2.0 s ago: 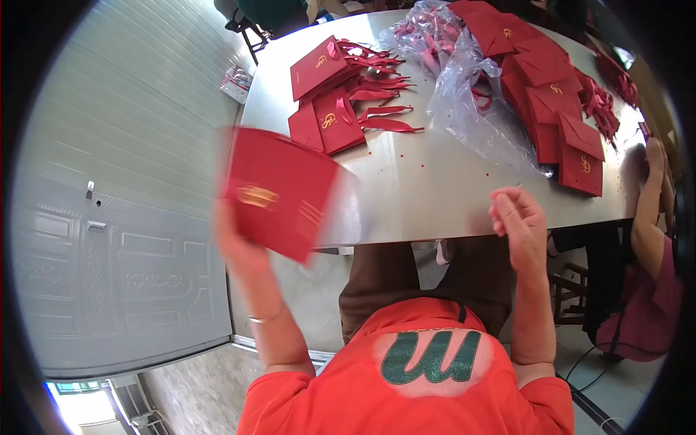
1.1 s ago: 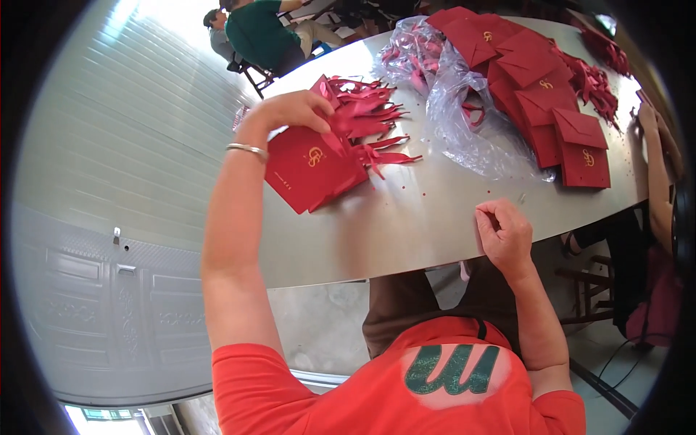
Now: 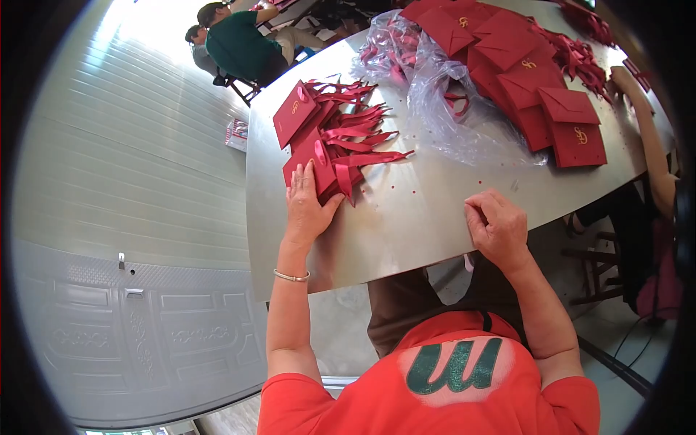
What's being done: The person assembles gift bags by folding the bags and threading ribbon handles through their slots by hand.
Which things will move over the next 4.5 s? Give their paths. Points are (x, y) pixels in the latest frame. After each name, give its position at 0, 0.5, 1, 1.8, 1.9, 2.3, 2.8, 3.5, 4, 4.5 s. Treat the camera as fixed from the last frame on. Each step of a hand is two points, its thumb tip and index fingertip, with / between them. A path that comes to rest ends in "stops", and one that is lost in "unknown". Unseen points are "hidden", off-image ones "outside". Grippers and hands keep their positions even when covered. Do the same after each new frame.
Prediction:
red gift bag with folded bottom: (573, 128) (573, 128) (573, 128) (533, 127) (484, 157) (460, 152) (450, 192) (451, 196) (455, 195) (450, 200)
left hand: (342, 197)/(308, 161) (367, 198)/(336, 152) (457, 195)/(447, 159) (448, 168)/(436, 148) (413, 139)/(427, 138) (410, 150)/(421, 136) (419, 160)/(427, 139) (430, 164)/(429, 137) (436, 166)/(429, 140) (441, 173)/(429, 151)
right hand: (472, 206)/(474, 205) (495, 196)/(498, 192) (541, 158)/(570, 134) (564, 188)/(561, 172) (522, 211)/(515, 196) (513, 166)/(515, 144) (499, 171)/(491, 159) (493, 170)/(487, 158) (501, 164)/(496, 152) (491, 170)/(486, 156)

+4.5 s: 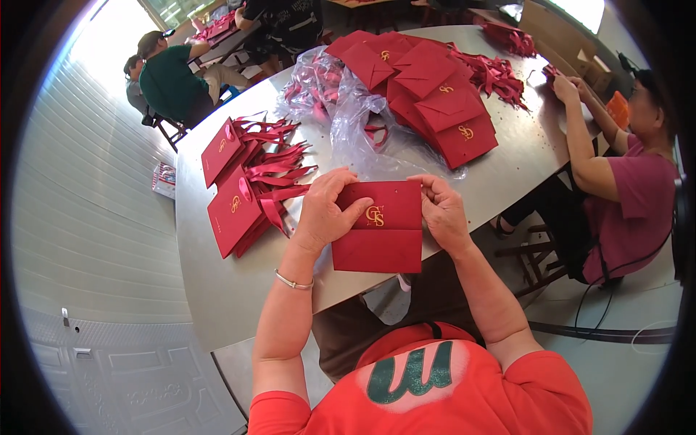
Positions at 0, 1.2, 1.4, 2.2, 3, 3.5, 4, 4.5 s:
red gift bag with folded bottom: (377, 226) (380, 242) (380, 242) (381, 244) (381, 244) (380, 250) stops
red satin ribbon: (375, 134) (375, 137) (384, 138) (407, 156) (424, 219) (377, 204) (378, 212) (379, 210)
left hand: (366, 202)/(353, 182) (367, 216)/(357, 203) (367, 216)/(356, 204) (365, 217)/(359, 201) (364, 217)/(359, 204) (374, 218)/(370, 202) (372, 214)/(367, 205) (372, 214)/(363, 206)
right hand: (413, 192)/(407, 180) (384, 150)/(385, 148) (398, 146)/(400, 142) (436, 202)/(421, 193) (408, 194)/(405, 192) (388, 208)/(387, 203) stops

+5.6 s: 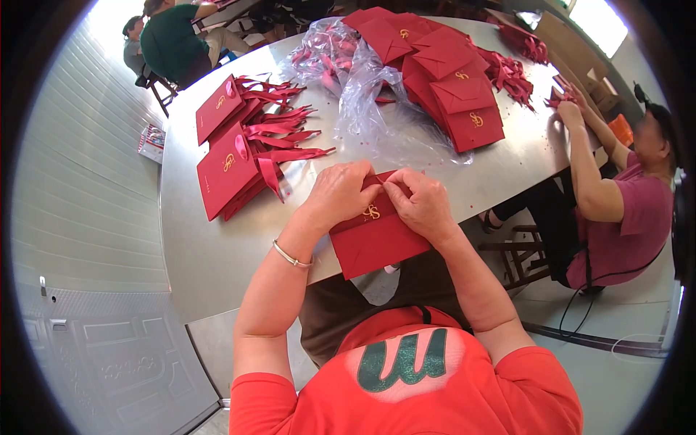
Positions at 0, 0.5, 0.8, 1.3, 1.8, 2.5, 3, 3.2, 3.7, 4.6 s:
red gift bag with folded bottom: (377, 226) (377, 228) (378, 228) (379, 228) (378, 227) (380, 225) (379, 232) (381, 232) (383, 236) (392, 247)
red satin ribbon: (398, 187) (396, 186) (396, 186) (400, 187) (399, 187) (419, 180) (413, 192) (412, 198) (410, 195) (441, 227)
left hand: (373, 187)/(366, 178) (374, 188)/(364, 180) (376, 190)/(364, 180) (376, 189)/(368, 178) (376, 187)/(367, 178) (373, 181)/(375, 181) (373, 194)/(380, 190) (375, 195)/(384, 188) (381, 198)/(390, 188) (393, 217)/(397, 207)
right hand: (388, 185)/(392, 182) (388, 184)/(391, 182) (388, 185)/(391, 183) (390, 184)/(394, 182) (389, 183)/(392, 179) (407, 170)/(411, 172) (397, 185)/(403, 184) (398, 191)/(403, 192) (397, 188)/(403, 190) (403, 201)/(396, 188)

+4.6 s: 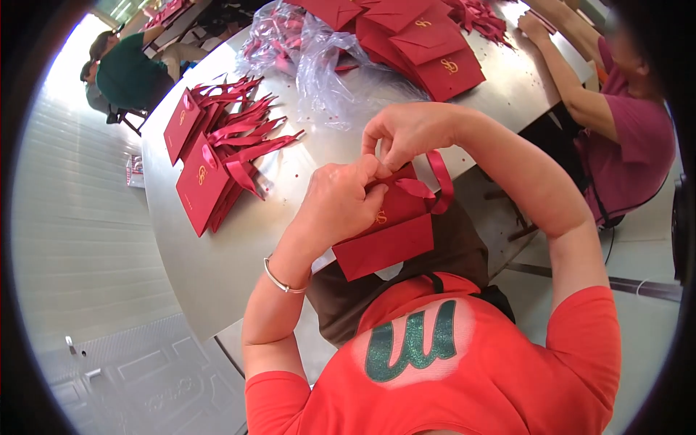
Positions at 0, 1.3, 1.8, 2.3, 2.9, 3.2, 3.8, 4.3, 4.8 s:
red satin ribbon: (433, 190) (399, 185) (404, 177) (406, 182) (397, 169) (382, 151) (354, 142) (355, 143) (353, 147)
left hand: (377, 191)/(380, 179) (362, 178)/(361, 171) (365, 176)/(372, 161) (382, 176)/(387, 163) (379, 167)/(383, 163) (375, 166)/(378, 161) (329, 161)/(336, 153) (320, 176)/(333, 174) (324, 183)/(333, 176)
right hand: (385, 171)/(376, 158) (435, 183)/(421, 170) (438, 188)/(432, 181) (410, 165)/(387, 163) (402, 172)/(375, 152) (407, 125)/(398, 113) (364, 156)/(357, 152) (352, 175)/(347, 167) (353, 174)/(352, 166)

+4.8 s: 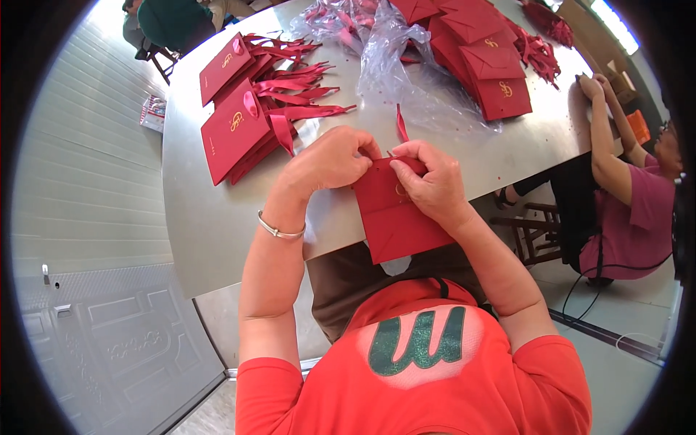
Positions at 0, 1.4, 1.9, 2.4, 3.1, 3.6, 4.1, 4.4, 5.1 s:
red gift bag with folded bottom: (401, 210) (405, 213) (402, 213) (412, 207) (411, 204) (416, 204) (423, 207) stops
red satin ribbon: (403, 136) (399, 141) (395, 136) (411, 165) (398, 139) (401, 149) (406, 174) (412, 189) (409, 210)
left hand: (364, 162)/(373, 159) (369, 175)/(369, 179) (368, 171)/(372, 178) (374, 171)/(371, 174) (375, 173)/(365, 176) (375, 172)/(368, 170) (386, 178)/(380, 174) (384, 184)/(387, 173) (383, 187)/(389, 173)
right hand: (397, 162)/(398, 153) (380, 184)/(382, 179) (377, 177)/(379, 166) (398, 160)/(375, 136) (411, 140)/(370, 105) (385, 124)/(365, 115) (406, 152)/(379, 142) (405, 168)/(374, 156) (396, 172)/(372, 165)

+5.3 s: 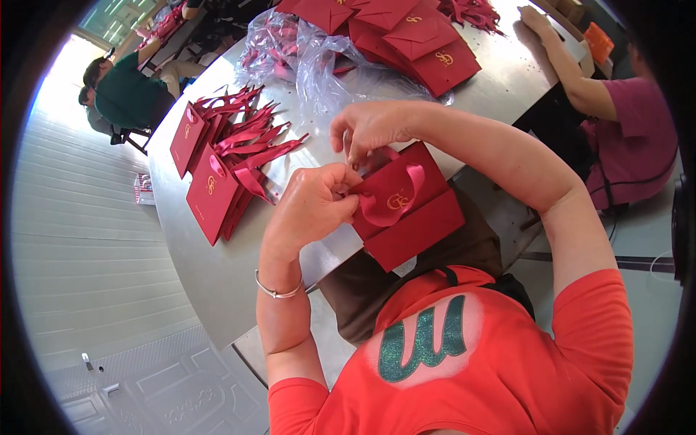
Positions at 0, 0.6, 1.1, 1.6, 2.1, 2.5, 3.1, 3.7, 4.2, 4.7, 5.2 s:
red gift bag with folded bottom: (406, 207) (407, 206) (413, 211) (409, 210) (407, 208) (402, 211) (400, 221) (399, 214) (398, 221) (397, 233) (397, 233)
red satin ribbon: (389, 212) (388, 189) (403, 200) (383, 182) (376, 181) (372, 180) (345, 163) (379, 181) (382, 186) (387, 194) (378, 202)
left hand: (353, 200)/(354, 189) (356, 198)/(355, 189) (366, 206)/(366, 191) (363, 199)/(362, 192) (351, 190)/(352, 184) (345, 191)/(349, 190) (344, 191)/(352, 193) (343, 189)/(349, 186) (344, 193)/(350, 190) (351, 199)/(355, 195) (351, 198)/(355, 193)
right hand: (357, 170)/(343, 162) (343, 136)/(336, 129) (353, 174)/(359, 170) (349, 138)/(346, 125) (337, 126)/(339, 118) (381, 112)/(388, 112) (366, 190)/(363, 182) (395, 129)/(409, 138) (383, 152)/(397, 153) (381, 141)/(394, 140) (390, 193)/(387, 183)

